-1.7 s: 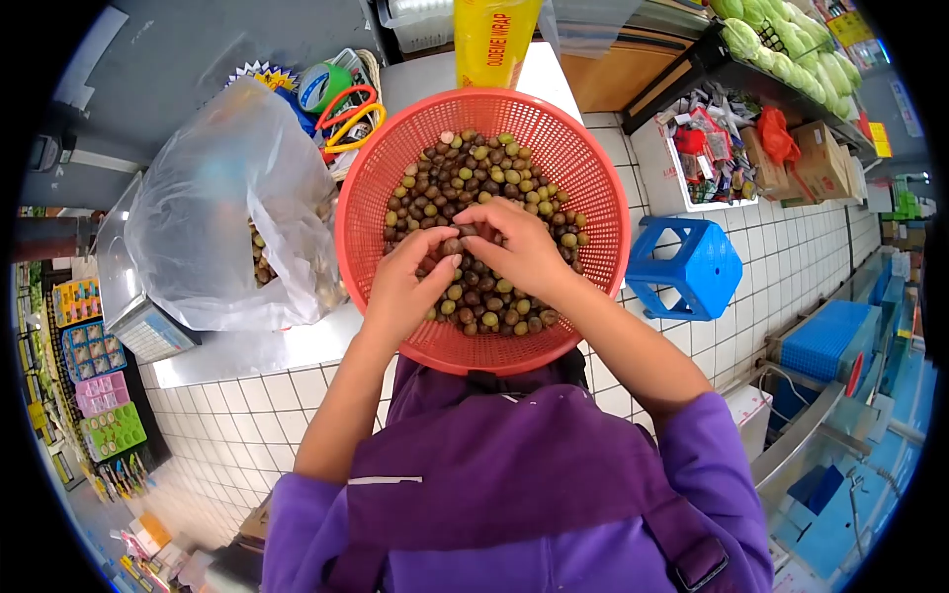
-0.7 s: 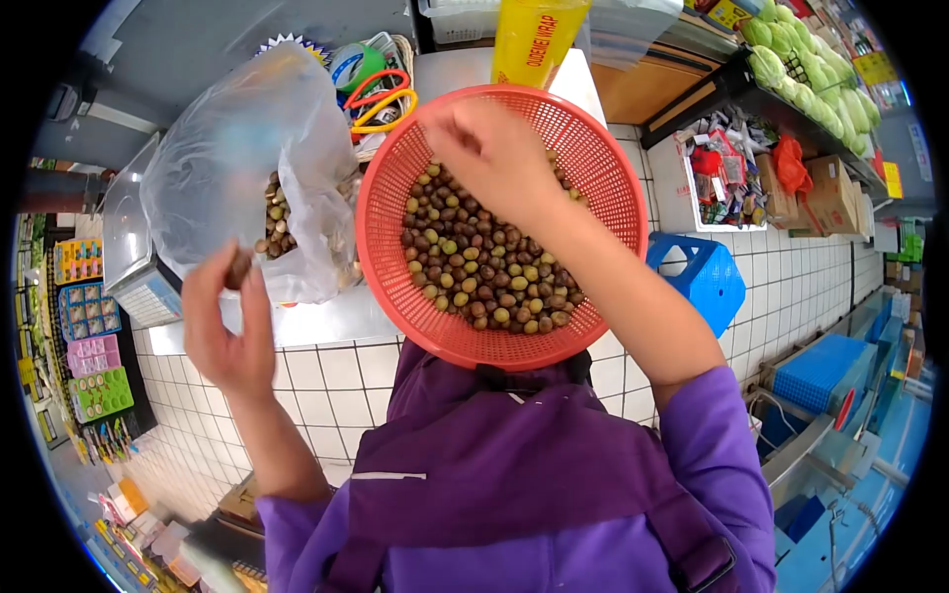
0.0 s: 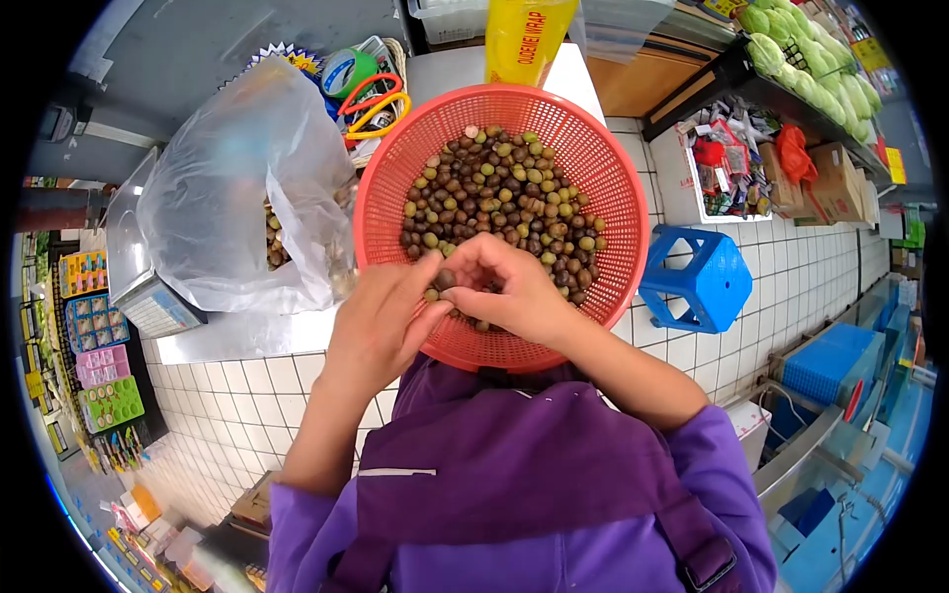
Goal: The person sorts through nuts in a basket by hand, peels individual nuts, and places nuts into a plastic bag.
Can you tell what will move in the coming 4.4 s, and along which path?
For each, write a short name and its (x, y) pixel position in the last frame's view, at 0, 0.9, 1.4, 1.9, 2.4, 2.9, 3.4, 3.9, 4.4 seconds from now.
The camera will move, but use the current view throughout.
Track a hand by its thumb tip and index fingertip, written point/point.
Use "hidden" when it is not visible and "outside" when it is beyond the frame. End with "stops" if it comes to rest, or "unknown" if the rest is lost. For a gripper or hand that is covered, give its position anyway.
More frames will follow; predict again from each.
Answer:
brown round nut: (443, 279) (250, 219) hidden hidden hidden hidden hidden hidden hidden
olive-brown nut: hidden hidden hidden hidden hidden (430, 277) (360, 259) (263, 232) hidden
left hand: (436, 307)/(435, 265) (213, 259)/(206, 203) (421, 310)/(428, 292) (455, 298)/(454, 285) (467, 296)/(472, 299) (415, 271)/(428, 261) (455, 287)/(459, 282) (243, 248)/(242, 217) (483, 210)/(486, 186)
right hand: (451, 295)/(453, 275) (470, 262)/(464, 247) (464, 266)/(454, 256) (443, 183)/(449, 170) (479, 316)/(488, 305) (496, 258)/(495, 248) (459, 300)/(455, 275) (471, 309)/(462, 298) (501, 313)/(500, 299)

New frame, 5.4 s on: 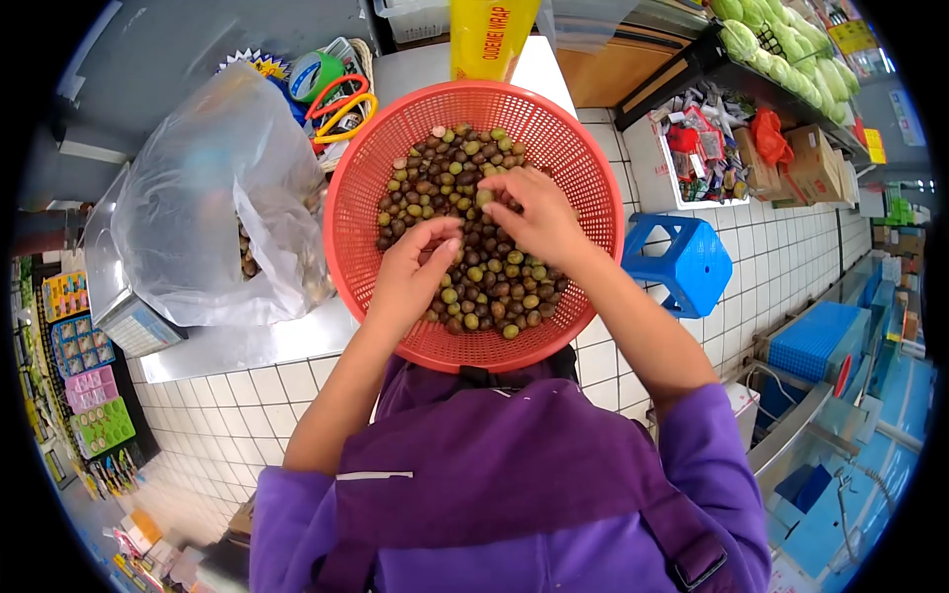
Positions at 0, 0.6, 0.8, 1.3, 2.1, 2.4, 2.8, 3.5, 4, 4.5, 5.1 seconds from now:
green nut: (485, 197) (467, 255) (460, 279) (426, 292) hidden hidden hidden hidden hidden hidden hidden
dark brown nut: hidden hidden hidden hidden hidden hidden hidden (468, 299) (463, 313) (459, 325) (245, 359)
left hand: (459, 250)/(461, 227) (459, 279)/(461, 262) (450, 284)/(454, 260) (428, 293)/(435, 275) (481, 298)/(484, 267) (425, 299)/(428, 276) (416, 296)/(412, 278) (475, 315)/(478, 282) (460, 315)/(474, 303) (457, 339)/(462, 309) (270, 337)/(254, 312)
right hand: (493, 209)/(490, 187) (477, 283)/(465, 264) (472, 288)/(466, 265) (479, 314)/(479, 290) (518, 173)/(509, 152) (539, 191)/(532, 176) (509, 216)/(510, 203) (486, 283)/(468, 313) (472, 331)/(467, 289) (474, 339)/(461, 300) (485, 324)/(476, 297)

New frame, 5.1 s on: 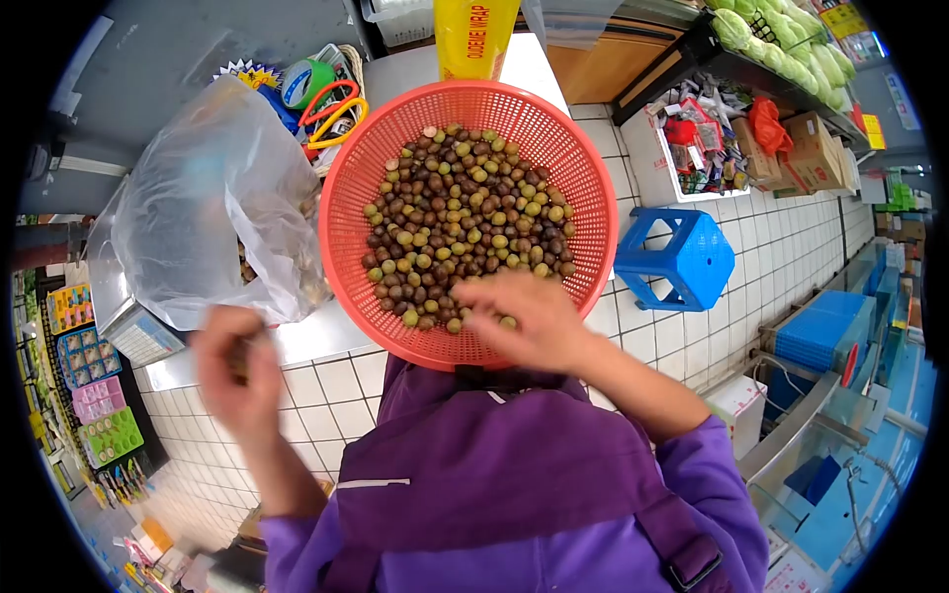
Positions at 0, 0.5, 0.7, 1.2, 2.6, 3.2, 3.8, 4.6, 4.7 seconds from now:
dark brown nut: hidden hidden (499, 209) (502, 251) hidden hidden hidden hidden hidden
left hand: (263, 339)/(247, 314) (416, 287)/(423, 264) (450, 283)/(449, 268) (470, 274)/(466, 264) (207, 272)/(197, 242) (452, 293)/(459, 285) (474, 312)/(473, 289) (444, 282)/(444, 259) (434, 274)/(442, 252)
right hand: (476, 322)/(467, 294) (501, 198)/(503, 182) (499, 222)/(505, 204) (509, 268)/(510, 239) (501, 263)/(493, 253) (518, 291)/(510, 276) (493, 311)/(493, 291) (511, 272)/(505, 262) (510, 303)/(504, 299)

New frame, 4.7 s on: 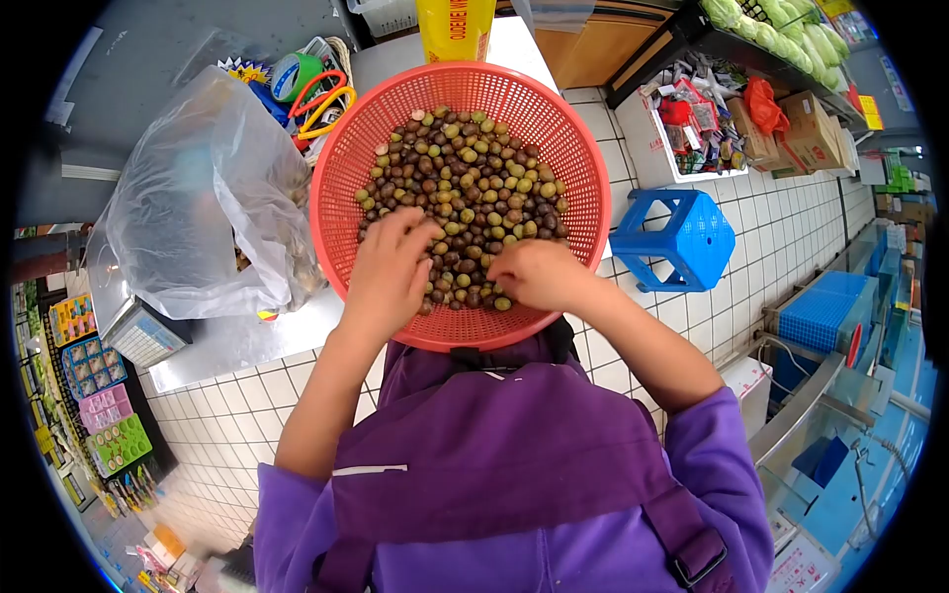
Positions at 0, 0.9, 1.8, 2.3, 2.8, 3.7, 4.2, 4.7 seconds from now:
tan oval nut: hidden hidden (454, 216) (452, 242) (451, 257) (460, 295) (169, 239) hidden
left hand: (425, 253)/(432, 230) (456, 274)/(464, 241) (451, 244)/(445, 204) (458, 259)/(457, 217) (461, 269)/(455, 231) (466, 311)/(486, 267) (174, 263)/(160, 235) (419, 261)/(415, 214)
right hand: (504, 282)/(499, 278) (468, 300)/(462, 261) (459, 209)/(463, 214) (468, 214)/(465, 247) (469, 238)/(474, 276) (479, 303)/(469, 255) (485, 223)/(476, 213) (467, 183)/(463, 175)

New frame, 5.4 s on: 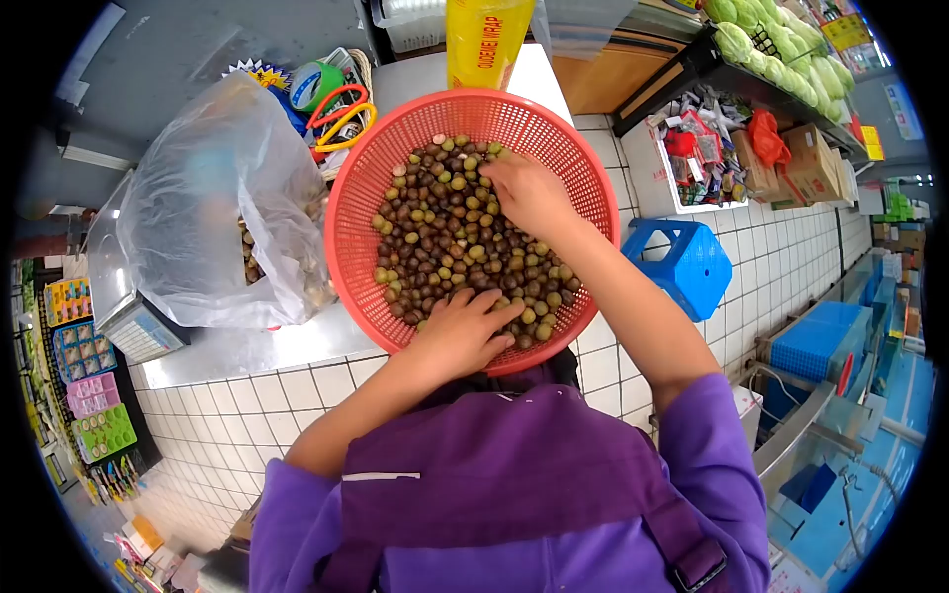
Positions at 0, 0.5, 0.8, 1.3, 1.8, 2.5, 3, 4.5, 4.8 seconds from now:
small pale nut: hidden hidden hidden (496, 204) (421, 296) hidden hidden hidden hidden
left hand: (506, 340)/(516, 309) (455, 253)/(461, 244) (452, 249)/(457, 240) (449, 251)/(450, 233) (407, 285)/(428, 266) (421, 290)/(426, 257) (452, 219)/(448, 199) (271, 314)/(253, 274) (193, 267)/(176, 233)
right hand: (502, 184)/(488, 175) (466, 180)/(475, 168) (466, 181)/(472, 165) (489, 222)/(490, 205) (478, 279)/(474, 245) (477, 173)/(480, 174) (565, 192)/(555, 194) (410, 179)/(366, 192) (233, 121)/(226, 116)

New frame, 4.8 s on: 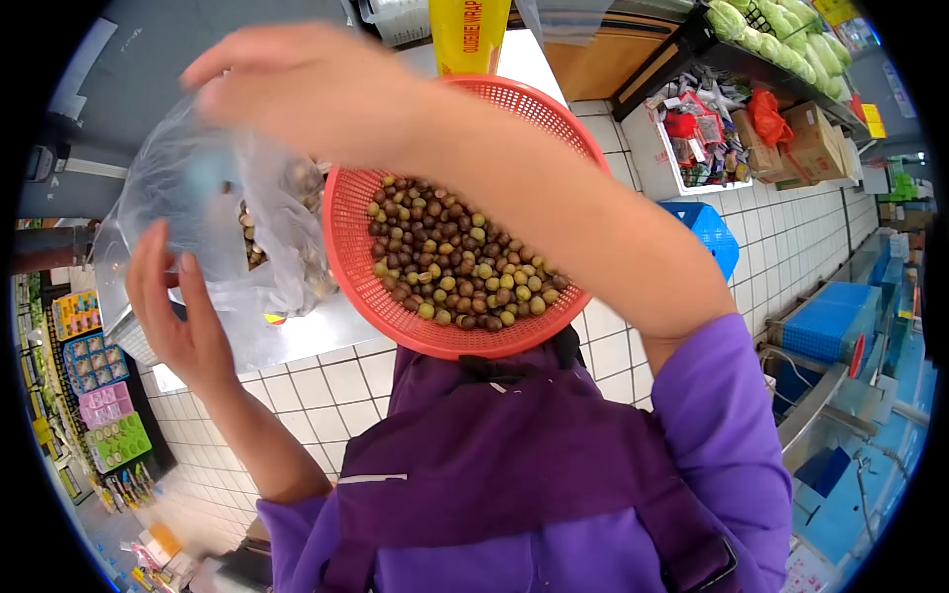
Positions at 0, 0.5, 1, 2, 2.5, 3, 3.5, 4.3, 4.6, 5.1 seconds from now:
dark round nut: hidden hidden (473, 259) (397, 258) (399, 243) hidden hidden hidden hidden hidden
left hand: (191, 258)/(173, 226) (458, 258)/(456, 248) (472, 276)/(475, 238) (406, 263)/(402, 245) (408, 253)/(401, 241) (425, 284)/(417, 278) (407, 271)/(402, 263) (416, 219)/(453, 235) (176, 328)/(216, 330) (417, 251)/(413, 219)
right hand: (219, 112)/(214, 110) (486, 248)/(471, 238) (472, 272)/(485, 262) (482, 266)/(476, 254) (512, 223)/(501, 216) (444, 241)/(437, 238) (445, 263)/(449, 244) (455, 196)/(444, 185) (469, 190)/(461, 178) (465, 232)/(460, 210)

